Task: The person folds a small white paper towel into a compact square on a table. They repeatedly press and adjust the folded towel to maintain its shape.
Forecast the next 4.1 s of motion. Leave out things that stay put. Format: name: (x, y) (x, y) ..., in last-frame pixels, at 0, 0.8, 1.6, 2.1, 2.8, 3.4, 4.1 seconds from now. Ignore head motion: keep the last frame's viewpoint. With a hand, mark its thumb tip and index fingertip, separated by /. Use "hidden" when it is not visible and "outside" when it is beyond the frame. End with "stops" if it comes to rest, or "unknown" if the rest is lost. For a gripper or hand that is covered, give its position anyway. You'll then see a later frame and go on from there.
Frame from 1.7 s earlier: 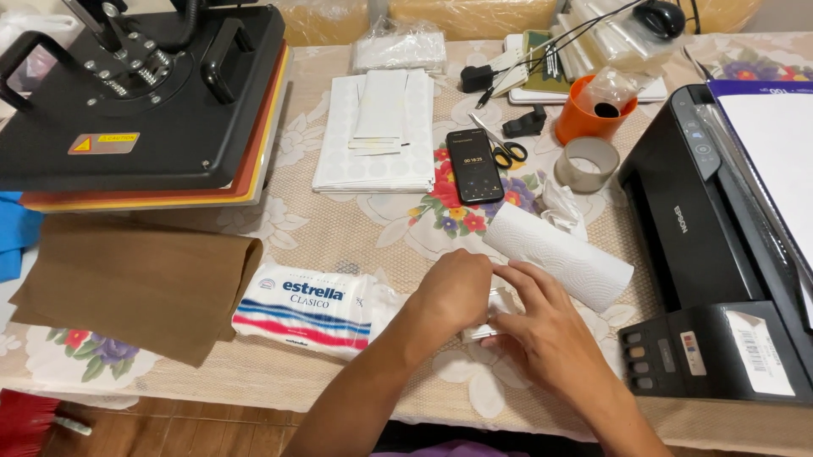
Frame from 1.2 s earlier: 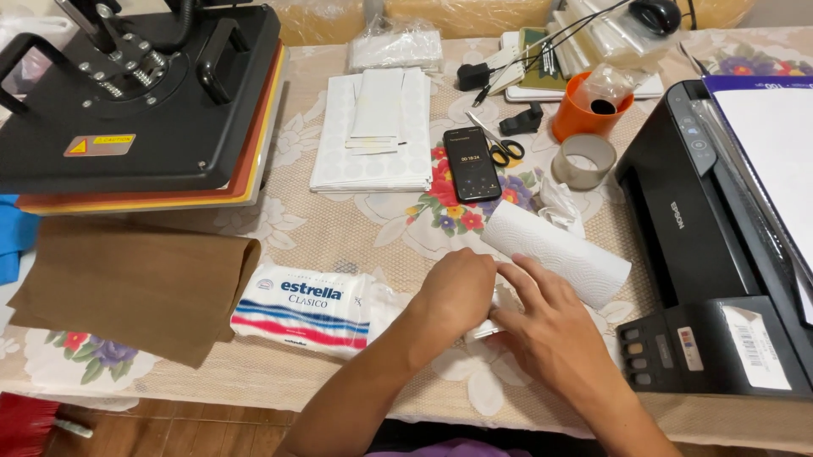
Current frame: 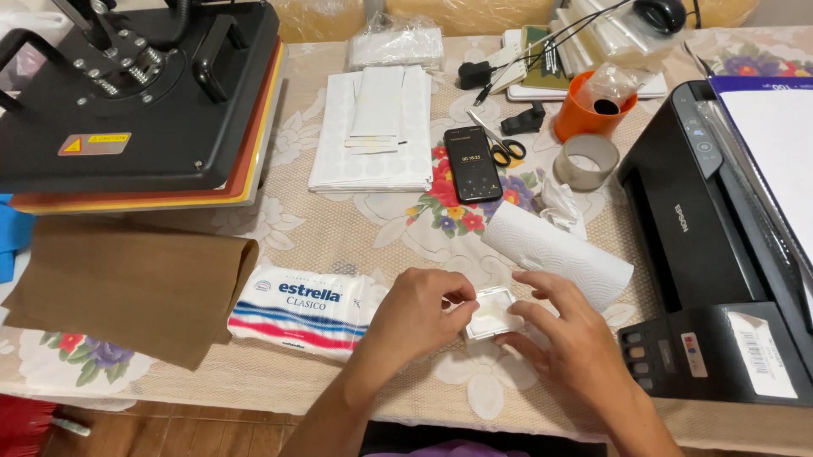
left hand: (472, 303)/(474, 305) (495, 347)/(482, 307) (495, 344)/(478, 309) (492, 355)/(475, 320) (490, 350)/(479, 328) (482, 327)/(485, 332) (469, 323)/(463, 325)
right hand: (501, 334)/(518, 313) (504, 339)/(507, 303) (499, 339)/(510, 317) (503, 345)/(516, 317) (508, 343)/(514, 332) (506, 336)/(514, 327) (497, 332)/(510, 322)

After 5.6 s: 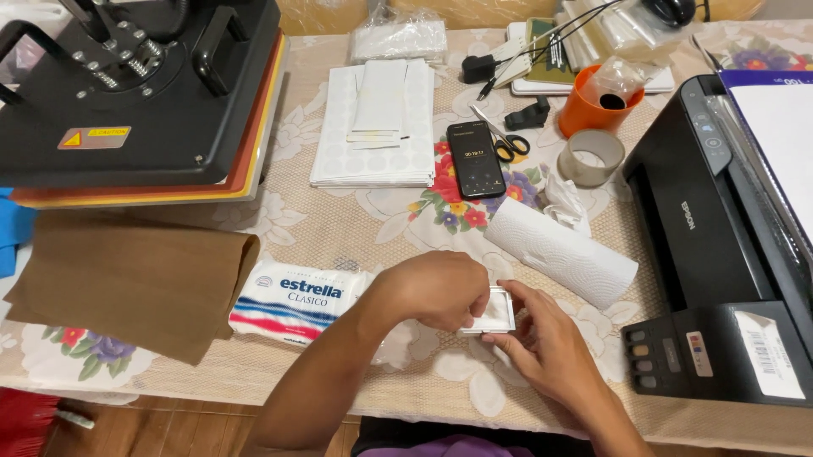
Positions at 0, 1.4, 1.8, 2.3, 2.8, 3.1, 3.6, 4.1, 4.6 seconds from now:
left hand: (465, 321)/(469, 319) (446, 333)/(462, 302) (461, 341)/(464, 289) (482, 340)/(473, 302) (471, 339)/(476, 297) (469, 340)/(479, 298) (453, 331)/(468, 291) (482, 312)/(477, 286) (480, 304)/(476, 293)
right hand: (485, 338)/(499, 285) (473, 339)/(479, 320) (473, 341)/(481, 317) (480, 333)/(497, 298) (476, 337)/(498, 296) (477, 338)/(495, 301) (503, 333)/(516, 288) (499, 305)/(494, 292) (495, 306)/(498, 286)

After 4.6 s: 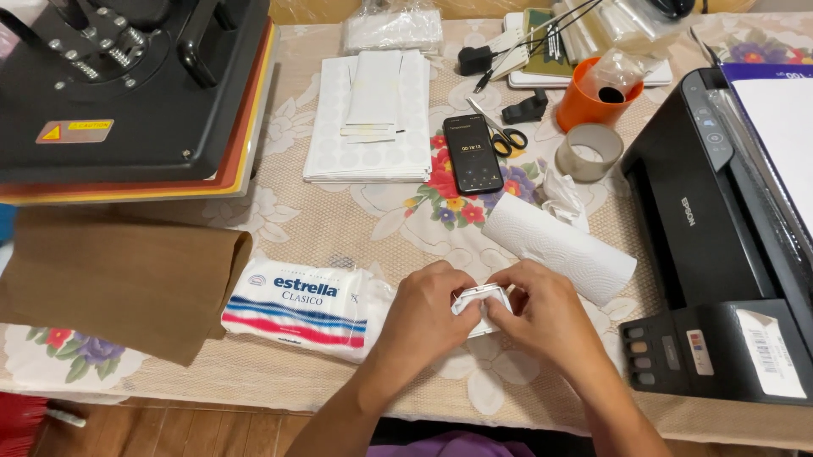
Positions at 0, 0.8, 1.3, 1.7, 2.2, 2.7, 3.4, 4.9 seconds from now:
small white plastic box stuffed with white padding: (483, 310) (479, 313) (477, 313) (477, 313) (478, 314) (482, 314) (484, 317) (470, 322)
left hand: (476, 299)/(472, 289) (465, 304)/(469, 300) (467, 304)/(469, 300) (465, 304)/(467, 304) (465, 306)/(468, 304) (478, 308)/(475, 288) (475, 303)/(469, 298) (466, 315)/(461, 286)
right hand: (491, 301)/(495, 281) (490, 301)/(482, 292) (492, 294)/(471, 292) (490, 293)/(472, 297) (490, 296)/(475, 300) (514, 311)/(484, 291) (508, 308)/(477, 295) (486, 346)/(480, 314)

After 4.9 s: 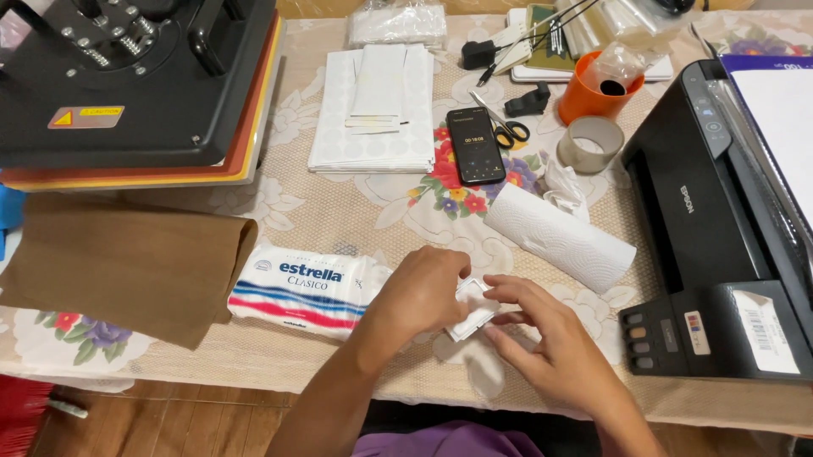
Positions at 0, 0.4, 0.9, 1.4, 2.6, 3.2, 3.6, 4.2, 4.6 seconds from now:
left hand: (468, 304)/(464, 276) (460, 306)/(453, 293) (457, 300)/(456, 295) (469, 298)/(465, 271) (459, 345)/(459, 325) (459, 311)/(454, 315) (475, 323)/(463, 315) (442, 288)/(459, 289) (470, 353)/(462, 285)
right hand: (489, 332)/(483, 300) (456, 353)/(477, 320) (464, 341)/(478, 318) (469, 341)/(470, 331) (463, 341)/(468, 331) (471, 335)/(490, 306) (472, 333)/(491, 305) (458, 346)/(499, 293) (459, 342)/(481, 311)

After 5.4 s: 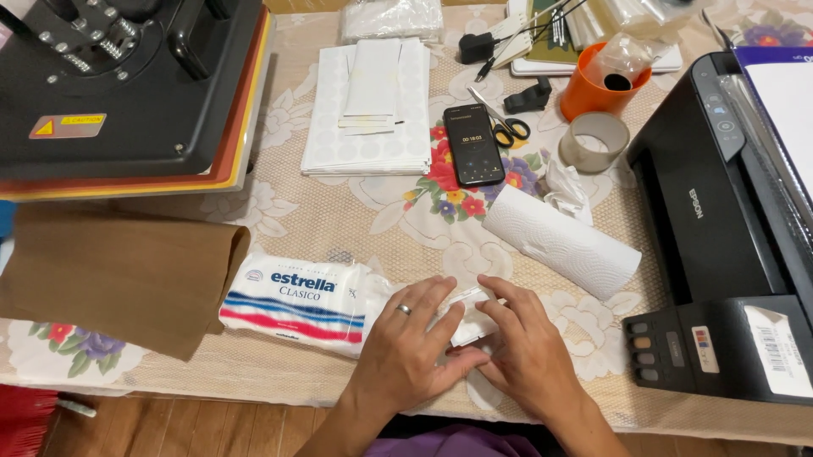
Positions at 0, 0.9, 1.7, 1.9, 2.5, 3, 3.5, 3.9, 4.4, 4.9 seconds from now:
small white plastic box stuffed with white padding: (470, 317) (469, 318) (469, 317) (468, 316) (467, 320) (466, 316) (469, 320) (468, 319) (475, 319) (504, 373)
left hand: (493, 353)/(461, 308) (487, 349)/(453, 320) (485, 349)/(461, 327) (474, 341)/(460, 333) (479, 351)/(460, 329) (480, 345)/(471, 329) (461, 325)/(460, 330) (436, 304)/(460, 290) (462, 368)/(447, 296) (472, 391)/(477, 339)
right hand: (459, 351)/(479, 305) (459, 358)/(491, 309) (466, 356)/(489, 304) (473, 346)/(493, 320) (480, 345)/(499, 338) (481, 341)/(498, 332) (473, 347)/(499, 330) (469, 352)/(495, 282) (475, 354)/(499, 296) (479, 405)/(481, 377)

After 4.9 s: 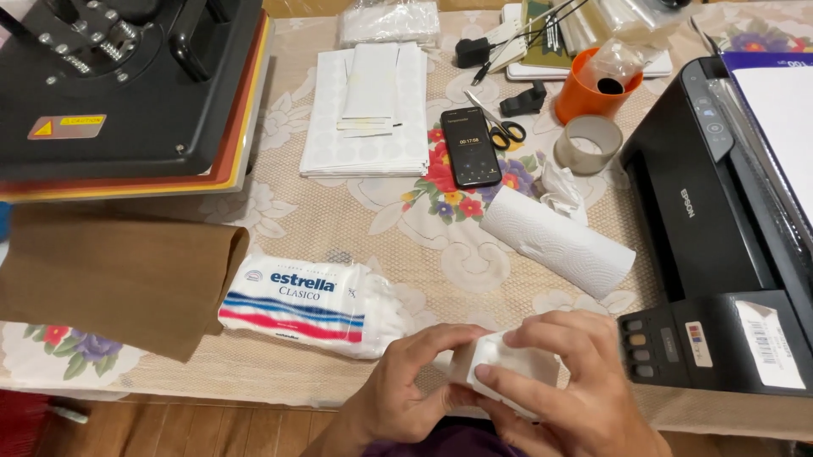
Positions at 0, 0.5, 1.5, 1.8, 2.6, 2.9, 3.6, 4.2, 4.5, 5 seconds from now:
small white plastic box stuffed with white padding: (506, 368) (508, 384) (513, 386) (514, 387) (512, 384) (512, 377) (502, 348) (511, 349) (515, 350) (514, 355)
left hand: (474, 387)/(479, 335) (483, 402)/(491, 349) (485, 408)/(489, 346) (486, 407)/(490, 346) (486, 403)/(486, 343) (486, 397)/(483, 337) (483, 384)/(461, 323) (485, 380)/(467, 328) (496, 389)/(475, 329) (491, 387)/(474, 333)
right hand: (481, 400)/(483, 372) (476, 413)/(483, 388) (482, 413)/(497, 371) (484, 416)/(495, 372) (486, 419)/(513, 361) (498, 431)/(556, 367) (514, 396)/(563, 329) (514, 383)/(541, 323) (518, 394)/(553, 334) (528, 389)/(532, 341)

